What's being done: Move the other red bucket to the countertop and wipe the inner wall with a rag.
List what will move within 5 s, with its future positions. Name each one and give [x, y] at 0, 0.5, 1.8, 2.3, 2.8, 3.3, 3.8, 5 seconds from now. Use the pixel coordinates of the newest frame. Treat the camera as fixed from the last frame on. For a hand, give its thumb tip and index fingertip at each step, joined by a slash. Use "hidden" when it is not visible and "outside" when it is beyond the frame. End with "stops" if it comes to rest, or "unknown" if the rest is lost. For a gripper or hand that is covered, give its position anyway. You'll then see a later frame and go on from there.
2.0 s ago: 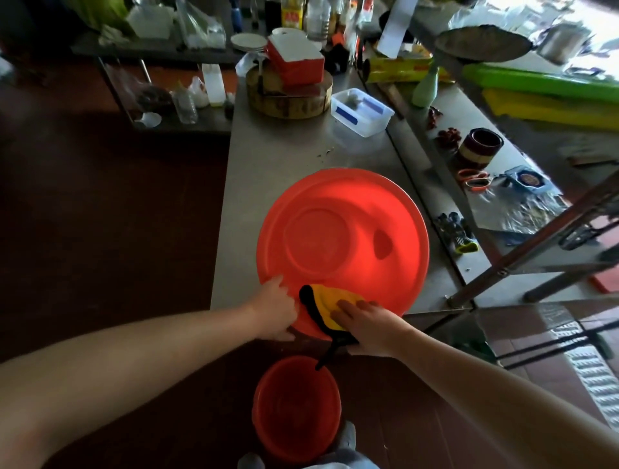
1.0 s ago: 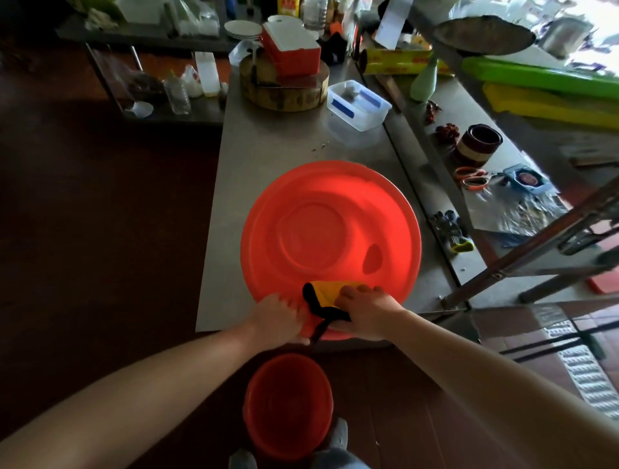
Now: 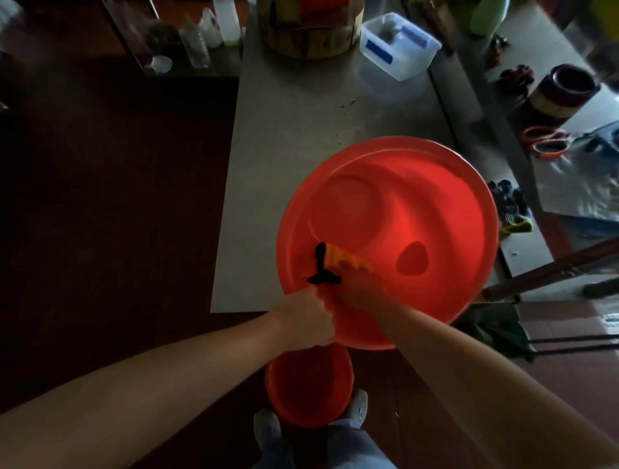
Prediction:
large red plastic bucket: [383, 239] [381, 240] [377, 231] [371, 227] [368, 225] [368, 228] [352, 202] [337, 216]
yellow rag with black trim: [340, 265] [380, 275] [352, 265] [350, 266] [368, 292] [348, 258] [344, 264] [332, 218]
left hand: [330, 336]/[311, 325] [334, 336]/[318, 317] [339, 332]/[315, 316] [333, 332]/[312, 312] [334, 323]/[313, 303] [337, 338]/[313, 315] [349, 304]/[318, 281] [291, 178]/[300, 157]
right hand: [329, 283]/[327, 266] [377, 297]/[369, 282] [347, 282]/[341, 269] [350, 281]/[341, 271] [368, 313]/[370, 308] [344, 275]/[342, 263] [348, 274]/[357, 273] [333, 220]/[333, 227]

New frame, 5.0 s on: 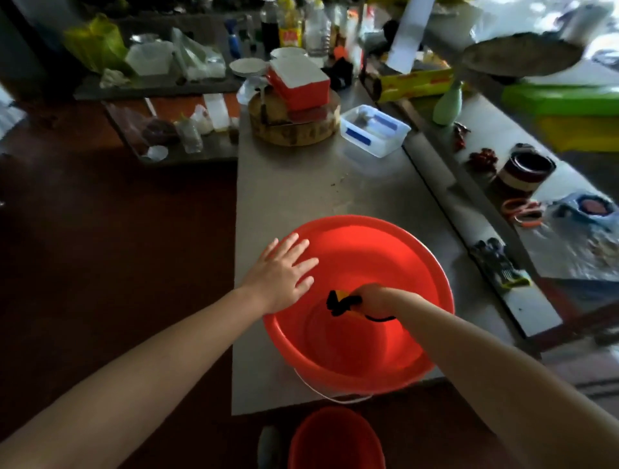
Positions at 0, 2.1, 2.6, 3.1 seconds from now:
yellow rag with black trim: [348, 303] hidden hidden [356, 329]
left hand: [311, 277]/[316, 254] [304, 258]/[314, 254] stops

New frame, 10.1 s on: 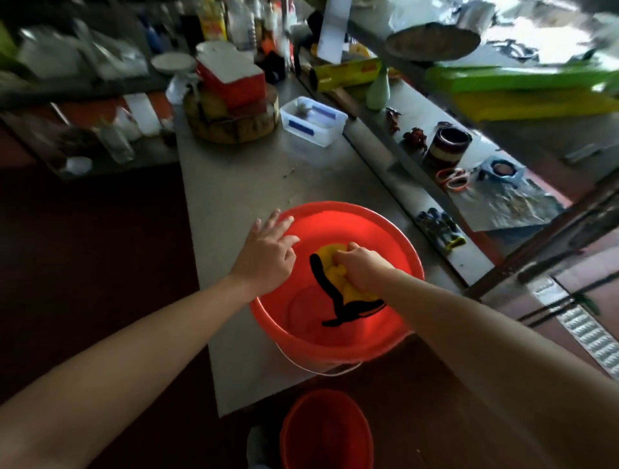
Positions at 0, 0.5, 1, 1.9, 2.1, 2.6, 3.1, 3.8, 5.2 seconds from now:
large red plastic bucket: [336, 288] [346, 308] [335, 310] [299, 313] [300, 313] [311, 338] [273, 336] [266, 340] [272, 335]
yellow rag with black trim: [342, 282] [366, 255] [424, 248] [413, 310] [412, 316] [342, 328] [288, 310] [258, 306] [280, 291]
left hand: [289, 249]/[298, 238] [376, 333]/[368, 309] [342, 348]/[342, 346] [321, 350]/[335, 318] [310, 328]/[326, 296] [273, 263]/[272, 243] [197, 293]/[211, 256] [198, 303]/[200, 275] [191, 296]/[201, 285]
right hand: [342, 265]/[335, 262] [369, 245]/[354, 227] [434, 245]/[416, 218] [424, 304]/[408, 276] [423, 311]/[405, 284] [355, 314]/[335, 290] [259, 334]/[253, 291] [234, 339]/[225, 301] [254, 315]/[246, 284]

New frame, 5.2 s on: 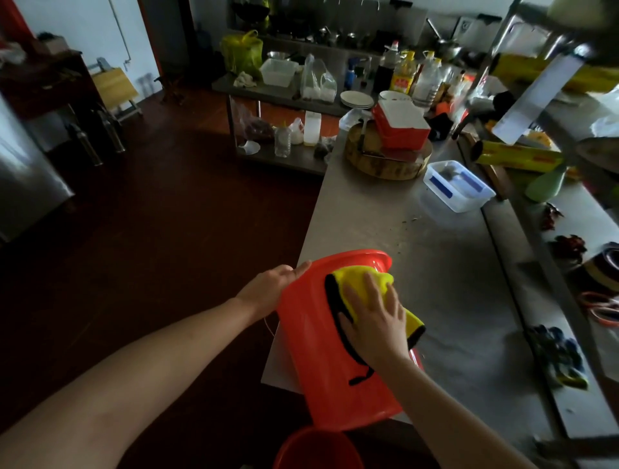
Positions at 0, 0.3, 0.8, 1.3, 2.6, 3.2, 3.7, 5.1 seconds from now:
yellow rag with black trim: [369, 309] [333, 329] [404, 329] [365, 344] [380, 377] [361, 392] [357, 353] [357, 302]
left hand: [308, 272]/[312, 269] [298, 283]/[311, 259] [291, 286]/[310, 258] [308, 267]/[338, 253] [305, 273]/[329, 253] [312, 271]/[334, 253] [299, 265]/[321, 248] [317, 262]/[332, 247]
right hand: [340, 315]/[344, 288] [311, 359]/[300, 324] [382, 320]/[394, 298] [334, 362]/[336, 329] [359, 401]/[362, 362] [343, 434]/[330, 394] [334, 375]/[329, 347] [339, 315]/[338, 291]

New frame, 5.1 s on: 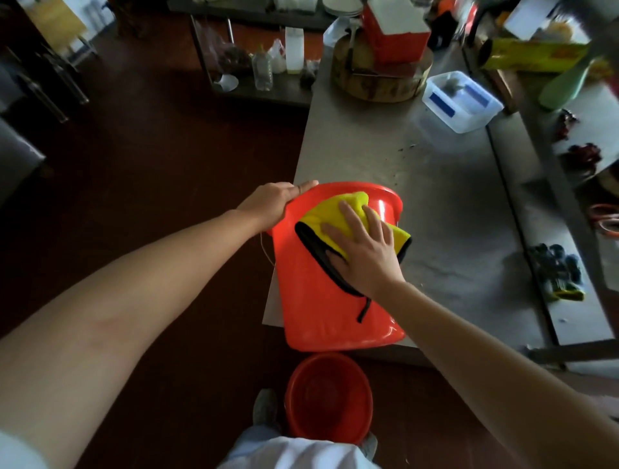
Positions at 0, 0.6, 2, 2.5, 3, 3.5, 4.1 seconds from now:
large red plastic bucket: [337, 266] [338, 266] [330, 265] [339, 268] [328, 265] [397, 274] [386, 269]
yellow rag with black trim: [349, 238] [363, 264] [380, 282] [384, 311] [377, 309] [412, 289] [388, 266]
left hand: [302, 199]/[318, 181] [300, 197]/[315, 185] [287, 201]/[305, 178] [366, 182]/[375, 169] [389, 198]/[390, 199] [373, 195]/[378, 191] [384, 185]/[385, 179]
right hand: [330, 253]/[328, 229] [345, 273]/[346, 246] [365, 281]/[371, 256] [370, 318]/[379, 288] [365, 315]/[370, 290] [385, 286]/[394, 258] [359, 264]/[366, 239]

